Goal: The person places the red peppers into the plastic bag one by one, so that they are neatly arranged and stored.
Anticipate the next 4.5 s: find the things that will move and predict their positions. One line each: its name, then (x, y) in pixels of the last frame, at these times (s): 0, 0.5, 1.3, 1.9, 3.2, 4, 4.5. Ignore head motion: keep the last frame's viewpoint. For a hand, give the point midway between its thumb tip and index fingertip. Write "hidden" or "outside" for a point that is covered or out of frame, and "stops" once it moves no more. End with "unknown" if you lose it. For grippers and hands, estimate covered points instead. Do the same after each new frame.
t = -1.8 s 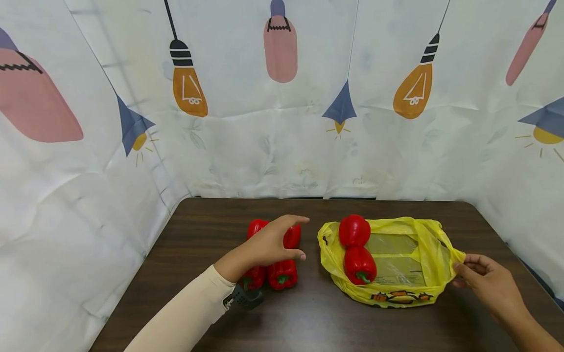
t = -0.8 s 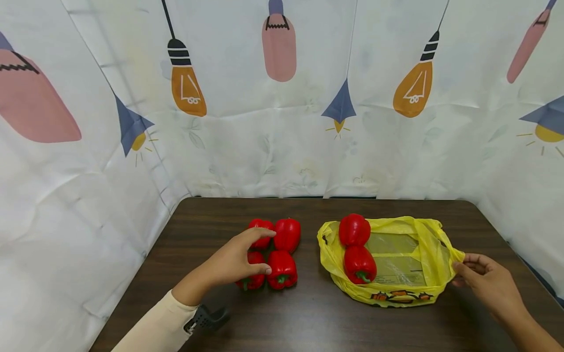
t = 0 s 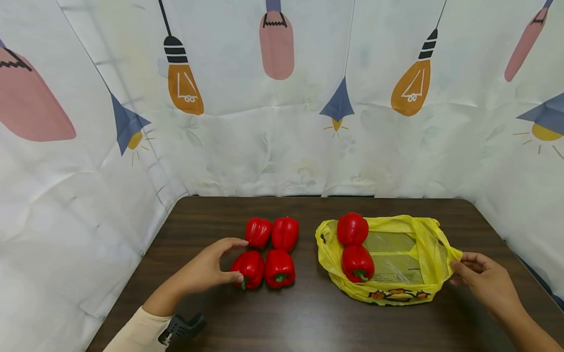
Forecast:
red bell pepper: (248, 269) (248, 269) (247, 270) (245, 260) (278, 251) (307, 252) (325, 252)
left hand: (236, 264) (235, 269) (236, 272) (233, 263) (266, 252) (295, 256) (314, 255)

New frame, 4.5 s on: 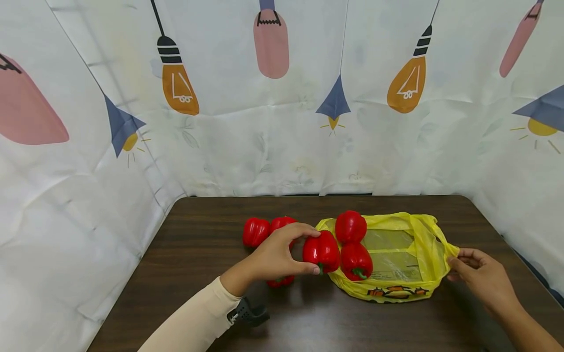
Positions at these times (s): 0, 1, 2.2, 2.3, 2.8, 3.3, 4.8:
red bell pepper: (322, 251) (351, 254) (381, 251) (384, 251) (389, 255) (391, 258) (388, 267)
left hand: (312, 254) (344, 257) (375, 254) (377, 254) (383, 257) (386, 261) (377, 261)

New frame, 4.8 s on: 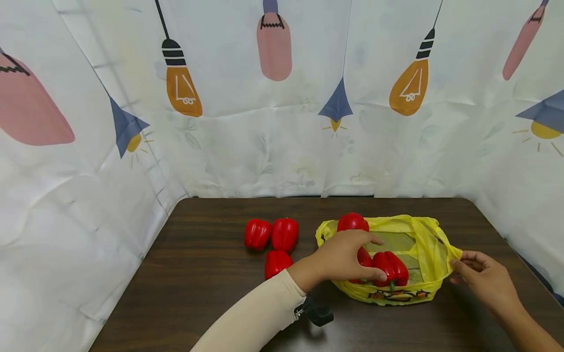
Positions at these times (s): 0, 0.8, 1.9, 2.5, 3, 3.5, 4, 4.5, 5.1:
red bell pepper: (258, 234) (258, 234) (258, 234) (258, 234) (258, 234) (257, 234) (254, 234) (262, 221) (287, 218)
left hand: (378, 263) (328, 242) (270, 233) (248, 231) (245, 234) (243, 236) (239, 235) (247, 224) (272, 220)

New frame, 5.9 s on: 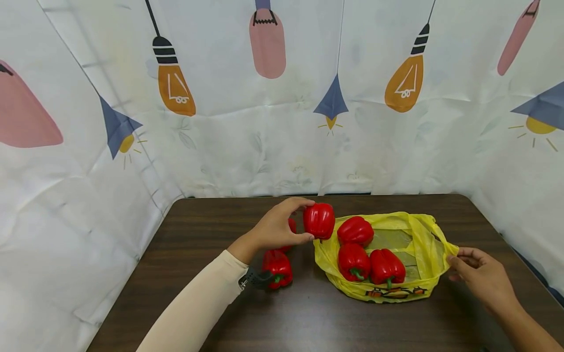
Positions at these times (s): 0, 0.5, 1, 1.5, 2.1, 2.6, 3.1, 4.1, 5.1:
red bell pepper: (319, 221) (341, 226) (362, 231) (374, 233) (382, 236) (376, 227) (384, 230) (370, 235) (367, 235)
left hand: (305, 222) (329, 228) (349, 233) (363, 235) (372, 235) (367, 228) (375, 230) (364, 231) (312, 212)

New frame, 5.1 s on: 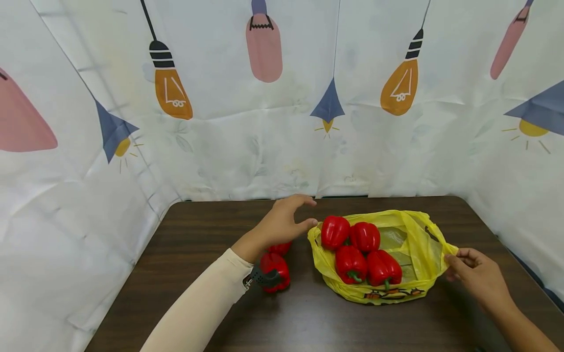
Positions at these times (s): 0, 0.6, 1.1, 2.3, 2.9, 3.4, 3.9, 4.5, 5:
red bell pepper: (276, 271) (276, 271) (276, 271) (275, 273) (289, 273) (312, 268) (336, 264) (361, 261) (374, 262)
left hand: (309, 215) (282, 236) (267, 253) (262, 274) (274, 275) (297, 270) (324, 267) (350, 264) (364, 263)

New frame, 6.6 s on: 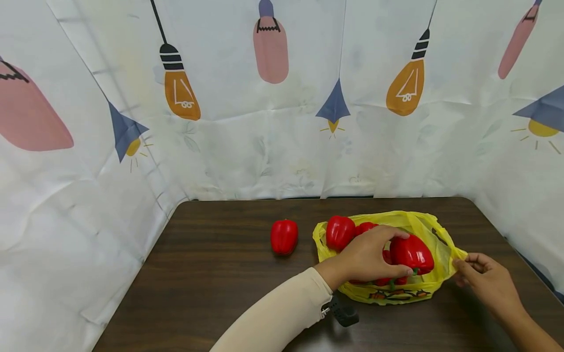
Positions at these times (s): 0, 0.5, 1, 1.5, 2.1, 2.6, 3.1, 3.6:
left hand: (405, 257) (411, 255) (414, 257) (402, 253) (378, 239) (343, 232) (318, 230) (290, 231)

